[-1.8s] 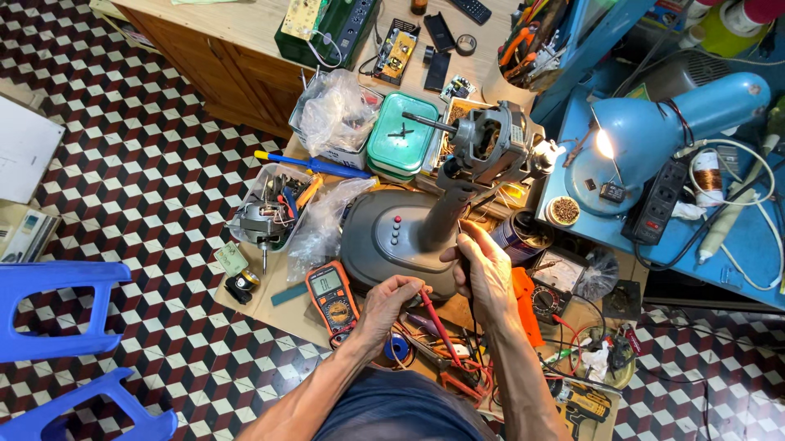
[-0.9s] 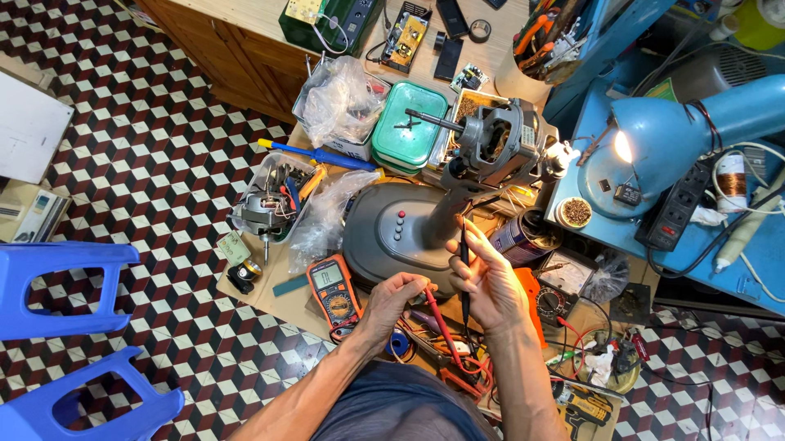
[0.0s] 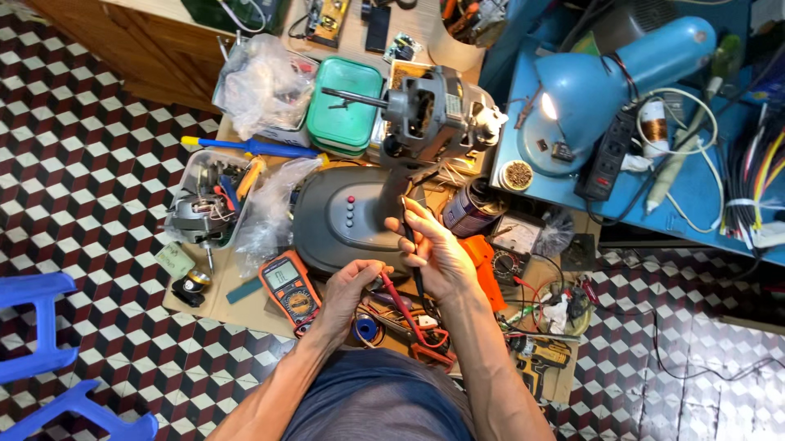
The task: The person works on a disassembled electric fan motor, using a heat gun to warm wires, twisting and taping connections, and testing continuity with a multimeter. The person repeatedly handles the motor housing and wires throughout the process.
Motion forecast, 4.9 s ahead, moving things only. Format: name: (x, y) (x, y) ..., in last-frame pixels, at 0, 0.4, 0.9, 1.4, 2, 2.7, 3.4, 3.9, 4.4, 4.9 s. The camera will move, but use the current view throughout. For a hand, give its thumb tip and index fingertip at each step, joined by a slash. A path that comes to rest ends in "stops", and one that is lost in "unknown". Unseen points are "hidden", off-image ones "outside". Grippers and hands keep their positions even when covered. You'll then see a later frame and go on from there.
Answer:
red multimeter probe: (397, 299) (398, 297) (386, 296) (405, 280) (398, 297) (398, 285) stops
black multimeter probe: (411, 243) (416, 246) (419, 242) (421, 250) (428, 248) (432, 239) (437, 229) (440, 226) (448, 218) (457, 208)
left hand: (376, 265)/(384, 268) (378, 265)/(385, 266) (371, 264)/(380, 267) (393, 250)/(401, 249) (391, 266)/(390, 269) (414, 187)/(421, 184) (421, 184)/(426, 183) (422, 182)/(423, 185) (419, 189)/(420, 185) (420, 192)/(421, 185)
right hand: (414, 218)/(406, 199) (420, 224)/(411, 205) (424, 227)/(414, 208) (425, 227)/(421, 211) (429, 229)/(423, 212) (432, 224)/(426, 206) (442, 219)/(437, 202) (445, 219)/(443, 199) (454, 214)/(454, 199) (442, 191)/(431, 193)

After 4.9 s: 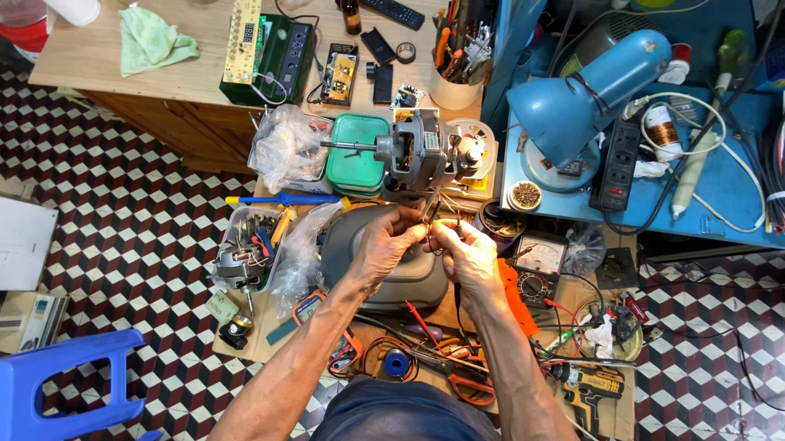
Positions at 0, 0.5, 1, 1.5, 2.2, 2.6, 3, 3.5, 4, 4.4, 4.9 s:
black multimeter probe: (457, 239) (468, 238) (470, 231) (475, 229) (464, 245) (463, 244) (467, 237) (467, 237) (465, 236) (468, 233) (472, 228)
right hand: (440, 225)/(432, 227) (445, 227)/(439, 233) (448, 219)/(442, 227) (454, 219)/(447, 224) (445, 231)/(440, 233) (442, 232)/(437, 234) (444, 227)/(440, 226) stops

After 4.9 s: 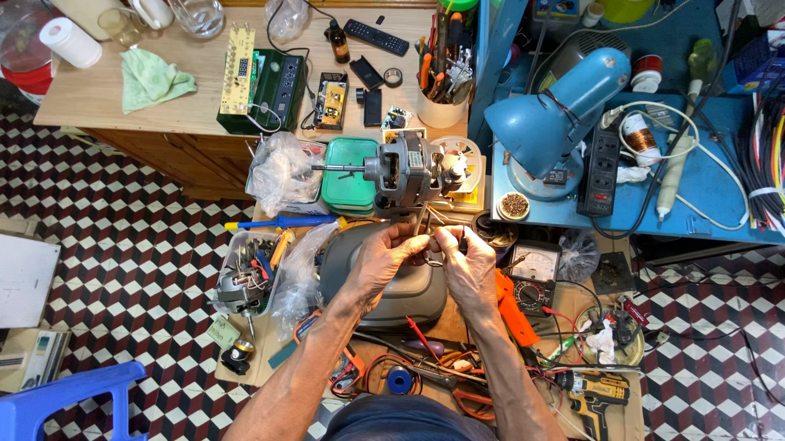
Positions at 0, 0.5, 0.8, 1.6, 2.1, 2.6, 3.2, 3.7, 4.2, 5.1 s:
black multimeter probe: (462, 244) (456, 244) (458, 242) (456, 245) (454, 250) (438, 251) (434, 250) (443, 252) (446, 261) (447, 272)
bundle of thin fan motor wires: (424, 222) (423, 217) (426, 215) (419, 226) (416, 231) (406, 231) (405, 228) (410, 229) stops
left hand: (421, 240)/(422, 231) (418, 227)/(420, 219) (417, 225)/(417, 218) (415, 241)/(414, 231) (406, 249)/(411, 232) (391, 247)/(400, 229) (393, 242)/(392, 222) (402, 244)/(404, 227) stops
right hand: (439, 233)/(433, 242) (435, 233)/(429, 239) (437, 230)/(429, 241) (433, 238)/(426, 243) (433, 239)/(426, 243) (415, 238)/(414, 249) (413, 237)/(408, 240) (421, 241)/(416, 246) (433, 228)/(433, 226) (441, 233)/(440, 229)

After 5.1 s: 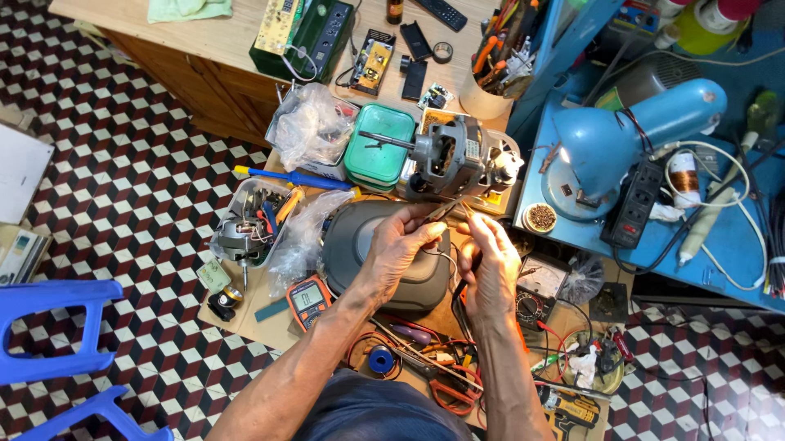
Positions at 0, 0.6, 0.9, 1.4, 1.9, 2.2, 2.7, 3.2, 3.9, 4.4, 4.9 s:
left hand: (439, 225)/(438, 213) (432, 218)/(431, 207) (441, 223)/(445, 213) (431, 217)/(444, 220) (439, 218)/(447, 220) (435, 214)/(441, 217) (441, 213)/(444, 221) (441, 231)/(433, 210) (434, 243)/(449, 223) (441, 239)/(442, 226) (441, 233)/(441, 225)
right hand: (477, 224)/(475, 218) (466, 221)/(460, 229) (458, 222)/(456, 222) (454, 221)/(458, 214) (453, 226)/(457, 216) (459, 222)/(457, 207) (456, 219)/(453, 211) (461, 218)/(464, 213) (466, 227)/(466, 214) (463, 244)/(460, 233) (461, 228)/(455, 232)

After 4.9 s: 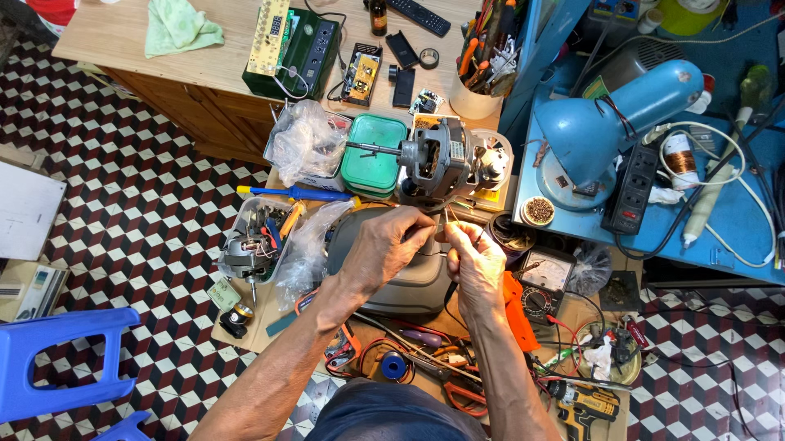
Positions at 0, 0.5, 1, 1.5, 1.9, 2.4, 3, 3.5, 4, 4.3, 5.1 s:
bundle of thin fan motor wires: (444, 217) (441, 222) (445, 215) hidden hidden hidden hidden hidden (430, 194) (440, 206) (438, 210)
short black heat-shrink tube: (369, 154) (369, 154) (369, 154) (369, 154) (369, 154) (369, 154) (352, 153) hidden hidden hidden hidden
left hand: (429, 232)/(429, 224) (423, 228)/(422, 218) (430, 228)/(428, 218) (412, 235)/(413, 228) (417, 248)/(423, 240) (456, 247)/(454, 256) (455, 245)/(447, 252) (430, 248)/(440, 239) (425, 218)/(426, 210) (431, 218)/(430, 212) (429, 223)/(429, 215)
right hand: (451, 226)/(446, 230) (488, 302)/(491, 298) (491, 249)/(487, 247) (345, 320)/(349, 322) (352, 164)/(355, 162) (375, 157)/(380, 155) (354, 156)/(356, 150) (337, 200)/(341, 203) (449, 275)/(452, 261) (459, 235)/(463, 219) (448, 217)/(454, 215)

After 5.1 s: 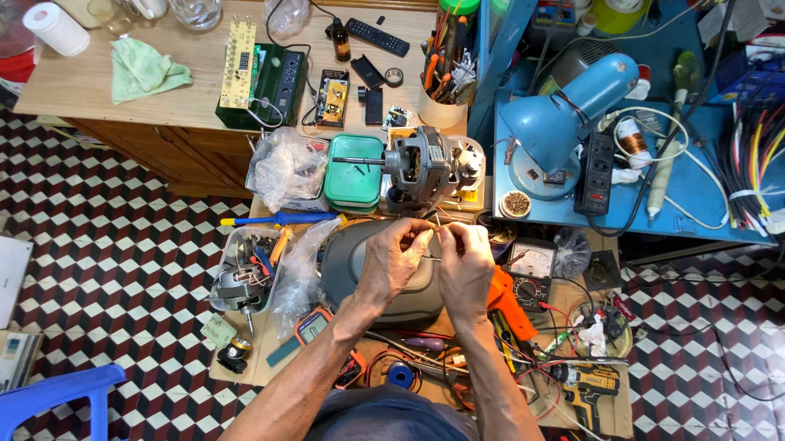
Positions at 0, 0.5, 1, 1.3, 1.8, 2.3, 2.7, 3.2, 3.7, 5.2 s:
right hand: (445, 228)/(451, 225) (443, 232)/(445, 228) (449, 236)/(458, 234) (444, 231)/(447, 226) (453, 245)/(457, 236) (452, 241)/(452, 233) (454, 242)/(453, 235) (455, 241)/(452, 237) (451, 239)/(447, 234) (445, 223)/(442, 218)

